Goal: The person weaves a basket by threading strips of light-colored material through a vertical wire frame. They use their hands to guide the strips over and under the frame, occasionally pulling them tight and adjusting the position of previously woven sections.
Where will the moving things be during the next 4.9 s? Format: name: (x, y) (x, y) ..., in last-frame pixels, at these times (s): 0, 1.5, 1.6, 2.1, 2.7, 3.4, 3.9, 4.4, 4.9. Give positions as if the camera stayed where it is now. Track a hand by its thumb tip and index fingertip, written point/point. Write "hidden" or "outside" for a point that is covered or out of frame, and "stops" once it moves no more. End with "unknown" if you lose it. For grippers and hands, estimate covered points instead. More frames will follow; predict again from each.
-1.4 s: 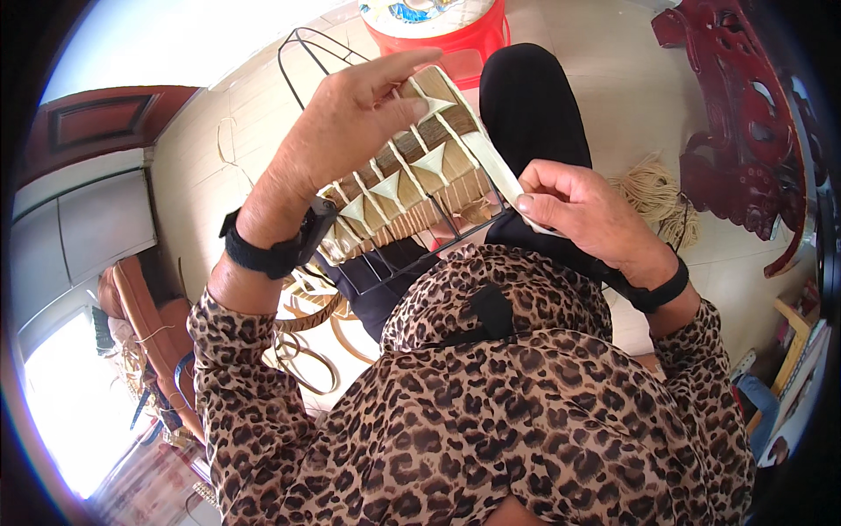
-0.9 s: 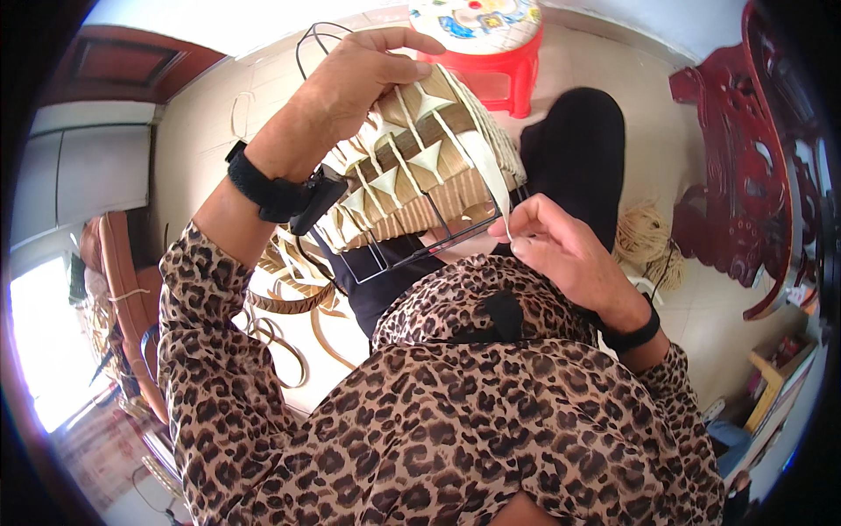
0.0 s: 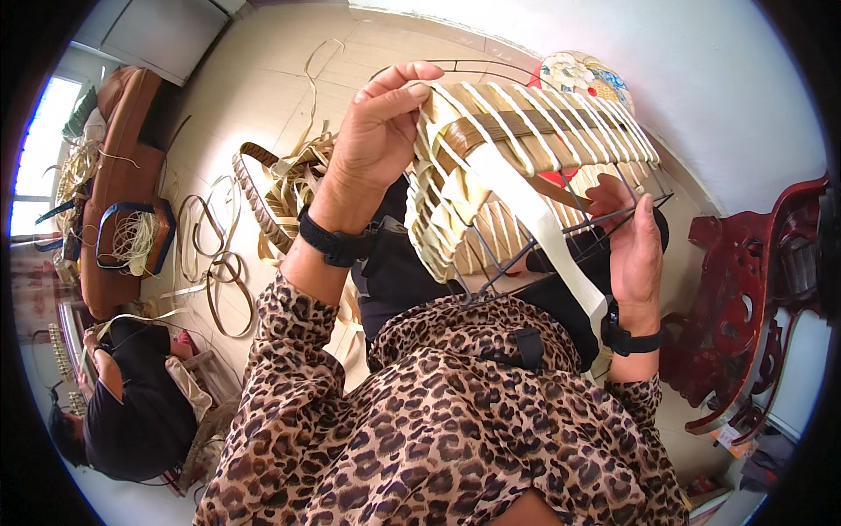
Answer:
partly woven wire-frame basket: (526, 178) (600, 185) (593, 187) (583, 200) (606, 226) (632, 218) (572, 202) (542, 206) (549, 217)
cream weaving strip: (545, 234) (707, 152) (703, 153) (650, 185) (616, 239) (736, 196) (484, 293) (481, 298) (492, 304)
left hand: (427, 78)/(442, 61) (526, 80)/(544, 97) (526, 84)/(545, 101) (517, 89)/(536, 112) (507, 125)/(520, 109) (548, 213)/(558, 177) (480, 175)/(480, 143) (471, 201)/(458, 147) (480, 216)/(457, 149)
right hand: (657, 186)/(609, 168) (722, 113)/(692, 112) (717, 119)/(687, 116) (697, 140)/(681, 158) (718, 266)/(697, 298) (773, 270)/(759, 290) (597, 265)/(575, 272) (544, 266)/(526, 256) (544, 283)/(528, 275)

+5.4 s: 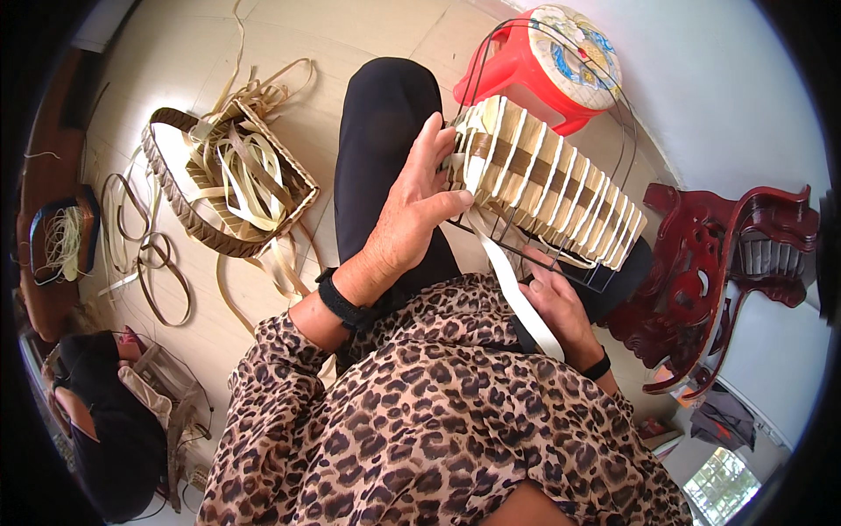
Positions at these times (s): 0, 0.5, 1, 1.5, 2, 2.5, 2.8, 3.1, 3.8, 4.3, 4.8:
partly woven wire-frame basket: (545, 187) (556, 189) (560, 178) (554, 183) (548, 181) (551, 177) (550, 178) (551, 179) (540, 176) (544, 170) (546, 171)
cream weaving strip: (510, 287) (518, 268) (527, 238) (501, 263) (566, 187) (546, 135) (529, 132) (540, 154) (549, 179) (542, 243) (523, 272)
left hand: (474, 186)/(444, 108) (488, 208)/(474, 122) (487, 189)/(534, 166) (467, 182)/(508, 168) (491, 200)/(492, 187) (500, 185)/(492, 176) (488, 182)/(481, 178) (490, 184)/(483, 179) (493, 182)/(483, 180) (471, 159)/(479, 183) (498, 172)/(482, 192)
right hand: (543, 271)/(530, 242) (518, 272)/(524, 258) (543, 247)/(528, 242) (535, 277)/(510, 250) (593, 183)/(592, 175) (575, 118)/(577, 112) (556, 106)/(553, 104) (574, 124)/(574, 123) (581, 158)/(589, 163) (588, 239)/(582, 264) (548, 281)/(550, 310)

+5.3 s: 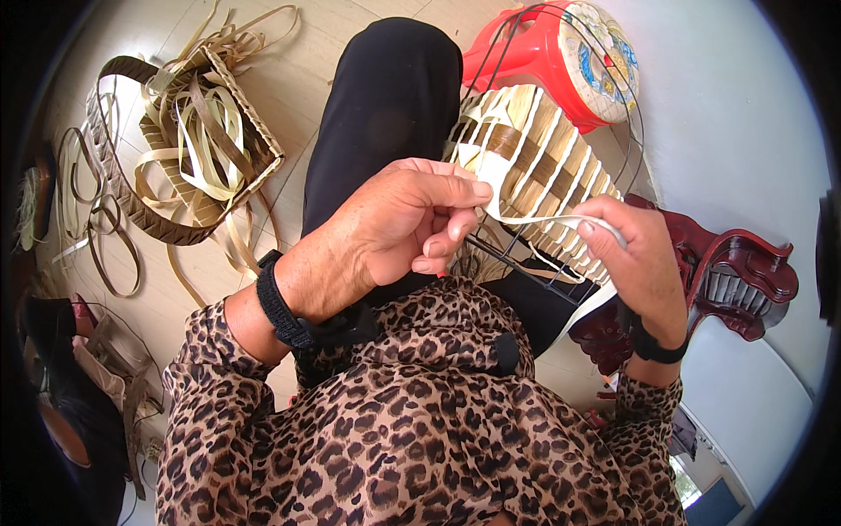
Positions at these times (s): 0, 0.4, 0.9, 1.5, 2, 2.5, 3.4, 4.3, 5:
cream weaving strip: (552, 220) (546, 176) (535, 243) (458, 272) (504, 248) (532, 190) (527, 164) (511, 153) (502, 147)
left hand: (488, 169)/(481, 192) (489, 173)/(488, 192) (491, 179)/(478, 191) (481, 170)/(470, 186) (480, 167)/(481, 171) (500, 188)/(485, 177) (474, 190)/(482, 192) (491, 147)/(473, 170) (469, 140)/(461, 152)
right hand: (592, 214)/(585, 215) (588, 150)/(589, 149) (563, 236)/(562, 253) (457, 284)/(481, 210) (541, 258)/(528, 230) (589, 189)/(575, 161) (558, 137)/(541, 118) (539, 126)/(532, 105) (527, 124)/(519, 99)

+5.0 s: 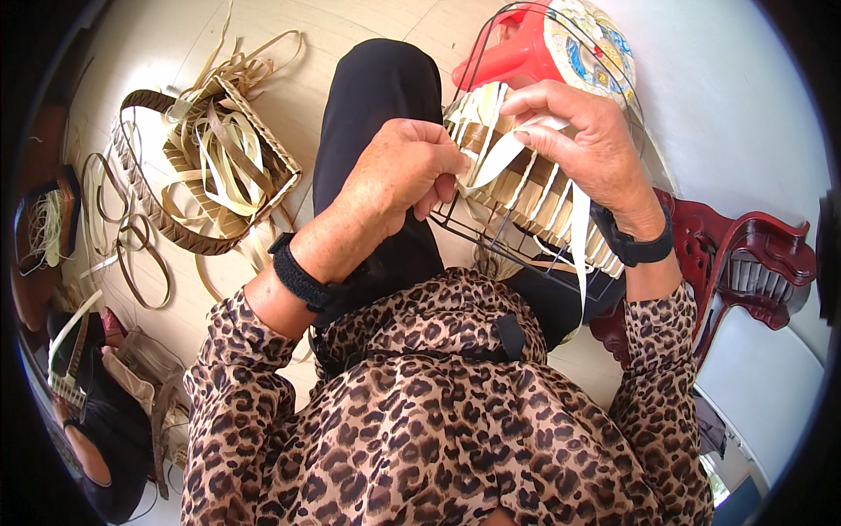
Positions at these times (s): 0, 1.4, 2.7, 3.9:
partly woven wire-frame basket: (532, 184) (534, 188) (575, 195) (559, 188)
cream weaving strip: (506, 150) (524, 122) (511, 203) (466, 218)
left hand: (474, 146)/(467, 159) (495, 123)/(508, 98) (525, 163)/(516, 155) (484, 190)/(486, 190)
right hand: (528, 125)/(517, 101) (525, 114)/(512, 83) (535, 156)/(526, 123) (464, 222)/(480, 222)

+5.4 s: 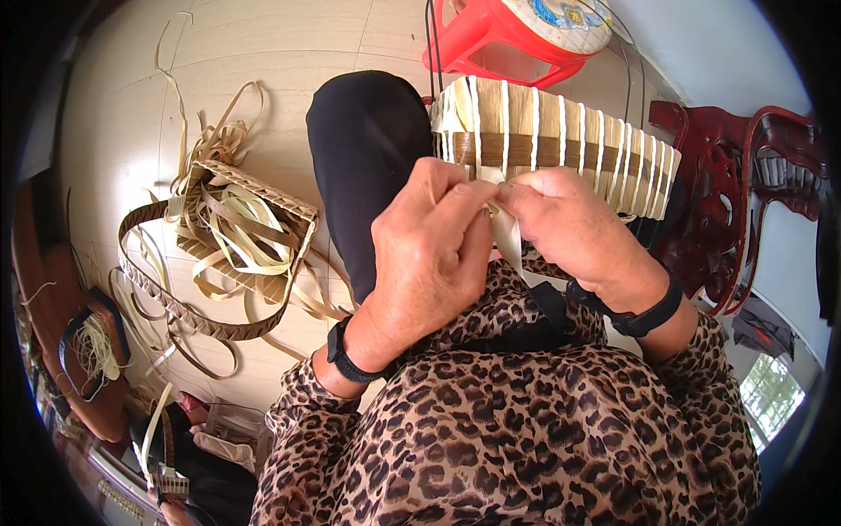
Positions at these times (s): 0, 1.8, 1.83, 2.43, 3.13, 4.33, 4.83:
partly woven wire-frame basket: (552, 151) (546, 143) (546, 143) (548, 139) (532, 157) (533, 146) (537, 139)
cream weaving strip: (506, 234) (489, 241) (490, 241) (493, 234) (491, 220) (494, 192) (503, 183)
left hand: (480, 202)/(498, 176) (471, 200)/(475, 159) (473, 199)/(475, 160) (472, 187)/(483, 156) (468, 182)/(481, 146) (476, 168)/(460, 138) (479, 167)/(477, 132)
right hand: (511, 178)/(513, 216) (497, 168)/(498, 188) (497, 169)/(500, 187) (501, 162)/(513, 169) (486, 83)/(501, 84) (487, 38)/(487, 39) (499, 30)/(508, 39)

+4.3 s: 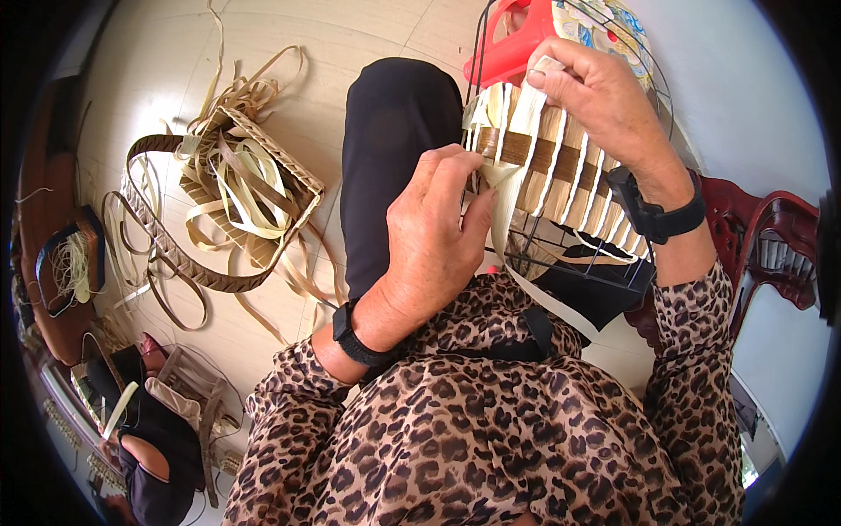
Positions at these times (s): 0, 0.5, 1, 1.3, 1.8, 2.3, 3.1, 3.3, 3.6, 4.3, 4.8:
partly woven wire-frame basket: (555, 178) (560, 173) (570, 173) (569, 169) (573, 164) (574, 165) (559, 168) (558, 165) (552, 169) stops
cream weaving strip: (505, 210) (516, 204) (529, 208) (534, 235) (539, 229) (530, 222) (523, 208) (517, 205) (503, 203) (497, 198) (481, 180)
left hand: (493, 183)/(487, 151) (496, 183)/(506, 150) (496, 137)/(518, 90) (505, 148)/(529, 86) (508, 154)/(526, 93) (505, 159)/(518, 101) (490, 158)/(500, 118) (492, 159)/(496, 139) (490, 157)/(488, 146) (489, 153)/(487, 142) (502, 59)/(495, 62)
right hand: (539, 64)/(538, 65) (553, 60)/(558, 71) (577, 69)/(574, 60) (546, 168)/(552, 144) (549, 173)/(562, 167) (538, 171)/(545, 158) (567, 126)/(565, 102) (564, 80)/(564, 50) (524, 70)/(527, 63) (521, 53)/(524, 56) (530, 62)/(516, 53)

